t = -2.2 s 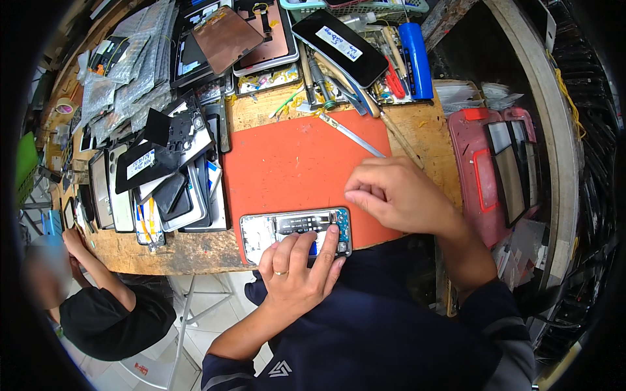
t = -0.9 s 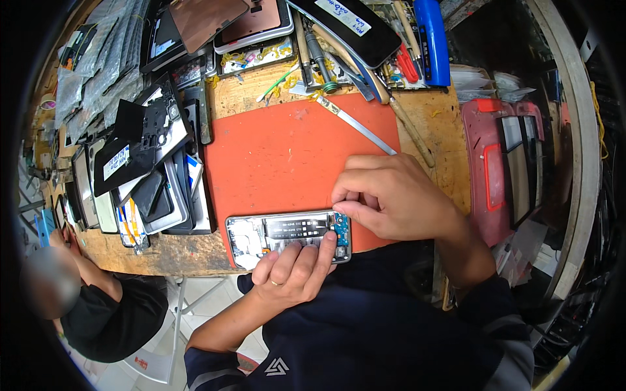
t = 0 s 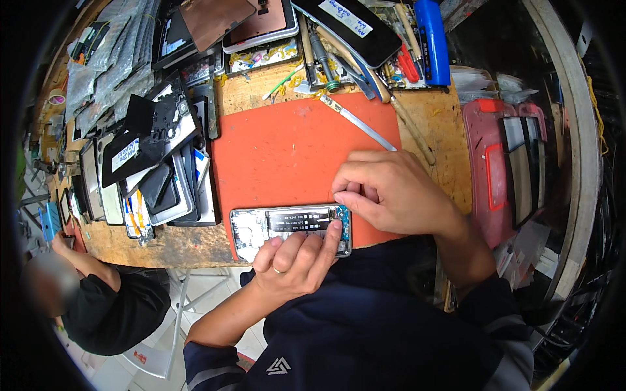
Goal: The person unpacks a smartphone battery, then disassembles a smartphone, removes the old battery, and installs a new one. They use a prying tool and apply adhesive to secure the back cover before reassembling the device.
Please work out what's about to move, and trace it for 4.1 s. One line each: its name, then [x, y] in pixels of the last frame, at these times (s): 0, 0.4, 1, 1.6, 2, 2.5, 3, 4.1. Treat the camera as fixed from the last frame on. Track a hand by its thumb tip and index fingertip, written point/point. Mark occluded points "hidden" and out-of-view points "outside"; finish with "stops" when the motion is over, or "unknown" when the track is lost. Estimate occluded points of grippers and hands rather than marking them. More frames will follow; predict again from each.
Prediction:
smartphone with open back: [291, 233] [290, 232] [291, 230] [293, 235] [301, 187] [294, 192] [301, 214] [296, 216]
left hand: [335, 249]/[329, 224] [339, 250]/[323, 218] [337, 247]/[324, 211] [307, 261]/[317, 222] [295, 184]/[301, 155] [300, 229]/[288, 165] [299, 236]/[277, 190] [218, 237]/[210, 225]
right hand: [342, 195]/[345, 191] [341, 194]/[344, 189] [362, 139]/[363, 135] [293, 94]/[290, 77] [279, 96]/[270, 69] [279, 99]/[285, 91] [314, 86]/[316, 79] [287, 63]/[284, 59]

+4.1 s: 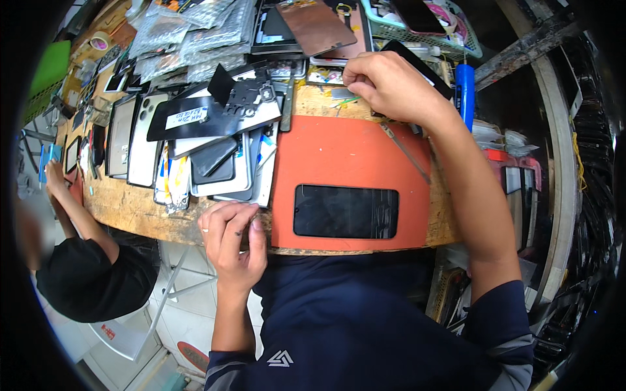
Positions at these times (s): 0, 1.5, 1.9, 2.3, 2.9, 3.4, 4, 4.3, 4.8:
thin rectangular pry shim: [340, 95] [350, 111] [354, 130] [357, 151] [363, 187] [361, 194] [365, 194] [362, 192] [355, 190]
thin green stick: [345, 102] [349, 113] [344, 102] [337, 88] [349, 91] stops
left hand: [254, 223]/[254, 208] [257, 227]/[260, 213] [268, 229]/[272, 214] [287, 226]/[291, 212] [345, 190]/[355, 182] [347, 198]/[354, 191] [341, 206]/[357, 189] [342, 203]/[355, 188] [345, 194]/[350, 188]
right hand: [354, 87]/[351, 83] [364, 106]/[356, 101] [365, 102]/[362, 98] [366, 103]/[358, 94] [385, 197]/[379, 187] [379, 202]/[378, 195] [379, 199]/[386, 200] stops

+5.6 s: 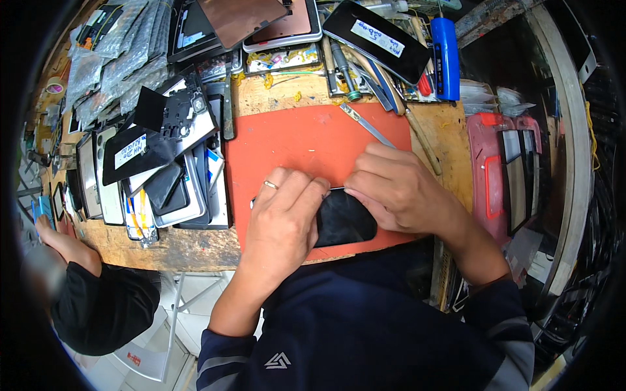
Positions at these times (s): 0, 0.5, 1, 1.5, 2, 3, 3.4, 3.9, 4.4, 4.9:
thin rectangular pry shim: [337, 188] [327, 182] [326, 185] [320, 189] [323, 188] [329, 185] [329, 185] [319, 181] [315, 184] [337, 153]
left hand: [312, 201]/[324, 185] [307, 188]/[316, 178] [300, 198]/[314, 183] [291, 205]/[309, 183] [288, 208]/[307, 183] [293, 201]/[310, 184] [299, 201]/[313, 184] [301, 186]/[305, 179] [299, 185]/[299, 182] [254, 211]/[255, 209]
right hand: [357, 192]/[362, 190] [342, 182]/[343, 177] [355, 190]/[355, 187] [348, 192]/[347, 188] [357, 147]/[355, 144] [319, 115]/[320, 108] [347, 131]/[352, 121] [333, 180]/[330, 176] [332, 187]/[328, 181] [351, 159]/[345, 153]

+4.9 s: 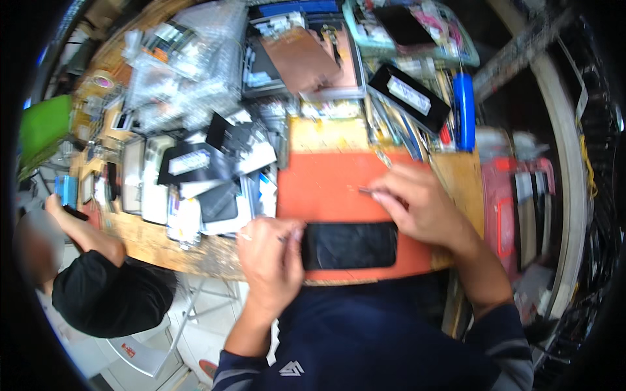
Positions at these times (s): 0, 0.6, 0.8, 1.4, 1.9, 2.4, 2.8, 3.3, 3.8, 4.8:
thin rectangular pry shim: [366, 191] [336, 151] stops
double-edge razor blade: hidden hidden hidden [323, 135] [361, 217] [364, 223] [362, 221] [361, 219] [361, 220] hidden
right hand: [378, 196]/[373, 190] [349, 145]/[345, 131] [346, 162]/[339, 148] [361, 199]/[358, 178] [375, 221]/[377, 215] [385, 232]/[384, 228] [382, 227]/[383, 223] [379, 222]/[381, 219] [379, 223]/[382, 220] [389, 218]/[392, 213]

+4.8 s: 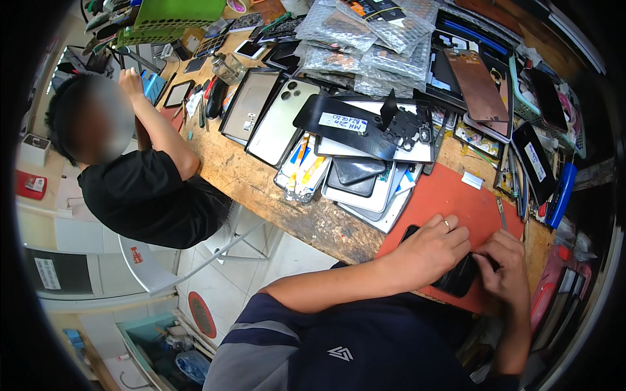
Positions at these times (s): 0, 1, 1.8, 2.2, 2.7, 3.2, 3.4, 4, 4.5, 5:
small needle-tip bottle: hidden hidden hidden hidden hidden [558, 213] [521, 264] [495, 293] [489, 293] [489, 295]
left hand: [452, 257]/[457, 251] [296, 136]/[288, 136] [205, 163]/[195, 147] [190, 167]/[191, 158] [244, 175]/[247, 159] [376, 226]/[388, 217] [450, 246]/[454, 234] [451, 239]/[449, 233] stops
right hand: [477, 257]/[481, 254] [511, 247]/[517, 234] [503, 242]/[504, 238] [491, 248]/[493, 246] [556, 156]/[555, 148] [574, 220]/[576, 218] [539, 259]/[544, 255] [480, 298]/[502, 276] [475, 297]/[495, 276] [477, 297]/[497, 277]

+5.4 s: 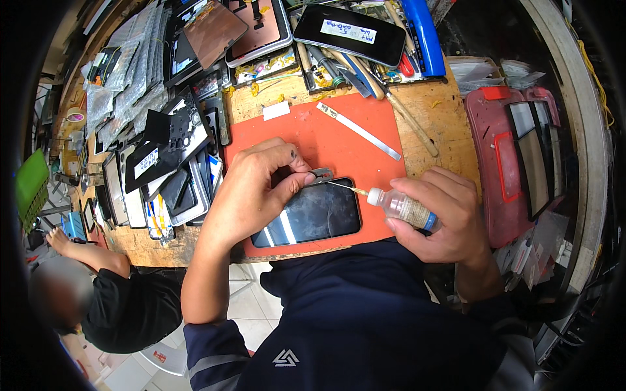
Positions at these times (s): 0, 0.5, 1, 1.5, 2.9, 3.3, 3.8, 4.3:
small needle-tip bottle: [405, 208] [401, 206] [401, 207] [403, 211] [402, 207] [407, 145] [250, 82] [246, 89]
left hand: [307, 181]/[297, 172] [307, 180]/[297, 172] [308, 178]/[297, 171] [307, 179]/[296, 171] [305, 180]/[300, 174] [306, 187]/[300, 183] stops
right hand: [393, 218]/[397, 184] [391, 218]/[394, 183] [389, 220]/[393, 184] [391, 222]/[395, 188] [392, 218]/[395, 185] [395, 162]/[403, 118] [249, 95]/[243, 63] [338, 187]/[341, 181]

